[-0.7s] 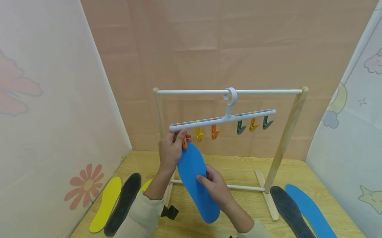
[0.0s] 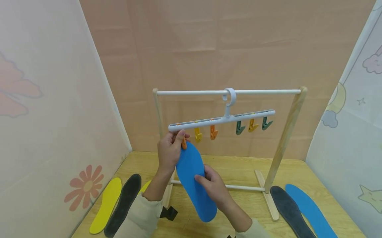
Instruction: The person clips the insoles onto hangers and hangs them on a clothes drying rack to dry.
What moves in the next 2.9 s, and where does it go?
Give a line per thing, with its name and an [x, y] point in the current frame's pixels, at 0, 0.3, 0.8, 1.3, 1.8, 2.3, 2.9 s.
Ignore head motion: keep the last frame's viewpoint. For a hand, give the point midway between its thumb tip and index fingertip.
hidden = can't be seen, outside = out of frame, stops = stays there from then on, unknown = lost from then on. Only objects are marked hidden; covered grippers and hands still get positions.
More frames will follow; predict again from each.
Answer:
blue insole: [195, 182] [194, 181] [191, 176] [182, 166] [181, 166] [183, 165] [186, 167]
right hand: [197, 174] [196, 173] [197, 176] [213, 179] [228, 181] [236, 180] [251, 185]

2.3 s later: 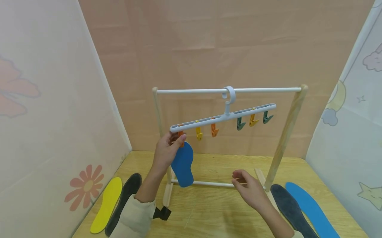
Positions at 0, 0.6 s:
right hand: [236, 179] [251, 183]

